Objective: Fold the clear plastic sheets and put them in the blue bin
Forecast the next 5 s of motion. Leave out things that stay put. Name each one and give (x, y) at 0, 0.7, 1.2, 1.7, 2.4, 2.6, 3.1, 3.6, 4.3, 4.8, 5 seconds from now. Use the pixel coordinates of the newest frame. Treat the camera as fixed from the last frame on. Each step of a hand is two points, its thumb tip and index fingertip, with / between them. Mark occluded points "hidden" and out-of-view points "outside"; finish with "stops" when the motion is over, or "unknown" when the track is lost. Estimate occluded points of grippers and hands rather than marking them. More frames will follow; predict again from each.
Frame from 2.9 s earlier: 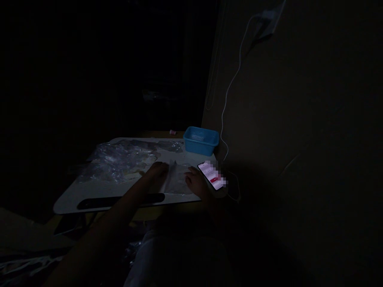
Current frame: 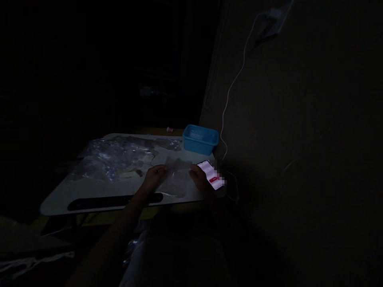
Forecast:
left hand: (170, 168)/(168, 169) (169, 168)/(169, 168) (172, 171)/(172, 173) (171, 171)/(170, 176) (170, 170)/(170, 173) (169, 169)/(169, 172) (165, 171)/(167, 171) (166, 171)/(168, 167) (160, 179)/(165, 172) (165, 182)/(166, 175) (163, 183)/(165, 175)
right hand: (189, 172)/(189, 166) (186, 175)/(187, 178) (188, 173)/(188, 175) stops

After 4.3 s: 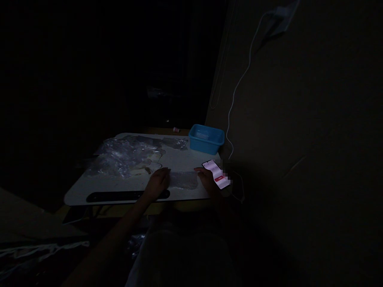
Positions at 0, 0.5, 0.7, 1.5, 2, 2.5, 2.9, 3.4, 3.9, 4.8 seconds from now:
right hand: (200, 174)/(194, 170) (199, 174)/(194, 171) (199, 174)/(193, 171) (199, 174)/(194, 171) (199, 174)/(193, 172) (181, 176)/(177, 167) (170, 182)/(172, 173) (178, 180)/(179, 171) (186, 177)/(188, 169) (189, 175)/(195, 167)

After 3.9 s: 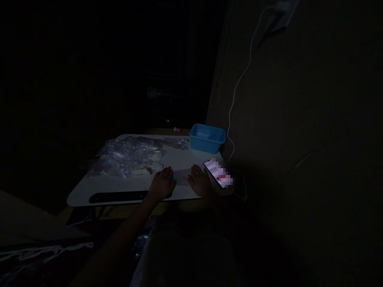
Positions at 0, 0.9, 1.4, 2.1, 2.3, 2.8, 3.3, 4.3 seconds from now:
right hand: (188, 177)/(189, 168) (191, 174)/(197, 167) stops

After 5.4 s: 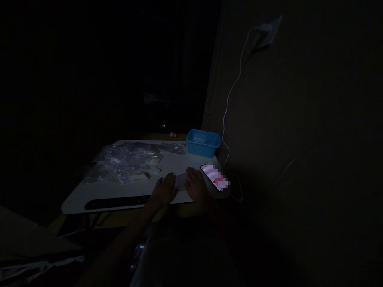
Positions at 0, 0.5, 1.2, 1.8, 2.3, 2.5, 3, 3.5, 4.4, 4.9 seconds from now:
left hand: (176, 187)/(175, 177) (178, 189)/(175, 177) (172, 181)/(174, 175) (174, 180)/(173, 180) (169, 176)/(169, 176) (167, 171)/(169, 167) (172, 187)/(178, 185) (170, 184)/(171, 181) (170, 184)/(172, 176) (170, 185)/(172, 177)
right hand: (185, 182)/(185, 170) (182, 186)/(181, 177) (189, 181)/(191, 173) (189, 180)/(191, 173) (190, 180)/(191, 170) (191, 178)/(194, 167) (193, 177)/(196, 166) (193, 177)/(194, 168) (184, 182)/(183, 172) (175, 184)/(176, 175)

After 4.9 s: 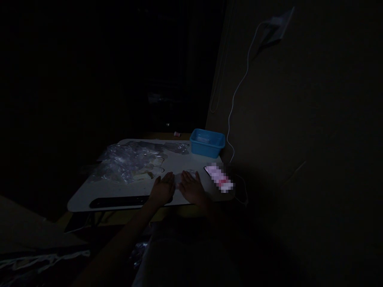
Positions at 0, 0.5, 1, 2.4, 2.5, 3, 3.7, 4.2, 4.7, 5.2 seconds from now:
clear plastic sheet: (179, 179) (183, 179) (181, 178) (183, 178) (182, 178) (181, 180) (181, 180) (182, 180) (186, 176) (187, 176)
left hand: (173, 185)/(175, 177) (173, 184)/(175, 177) (173, 185)/(175, 177) (172, 184)/(172, 176) (172, 184)/(173, 176) (168, 182)/(169, 173) (174, 174)/(176, 173) (172, 161)/(173, 160) unknown
right hand: (178, 184)/(179, 175) (191, 179)/(194, 171) (175, 186)/(177, 176) (194, 178)/(194, 171) (194, 178)/(193, 171) (193, 178)/(193, 172) (191, 181)/(189, 166) (181, 175)/(183, 175) (189, 175)/(188, 176) (191, 175)/(190, 177)

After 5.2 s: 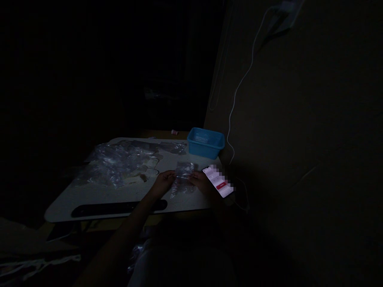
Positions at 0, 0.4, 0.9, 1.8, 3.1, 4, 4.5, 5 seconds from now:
left hand: (177, 176)/(179, 177) (176, 177)/(179, 177) (172, 172)/(176, 169) (177, 187)/(178, 176) (177, 188)/(178, 176) (176, 189)/(179, 176) (177, 188)/(179, 177) (178, 187)/(178, 176)
right hand: (188, 178)/(187, 180) (192, 178)/(187, 176) (195, 177)/(190, 171) (179, 188)/(178, 174) (178, 188)/(180, 176) (173, 189)/(176, 177) (174, 189)/(178, 177) (183, 186)/(190, 175)

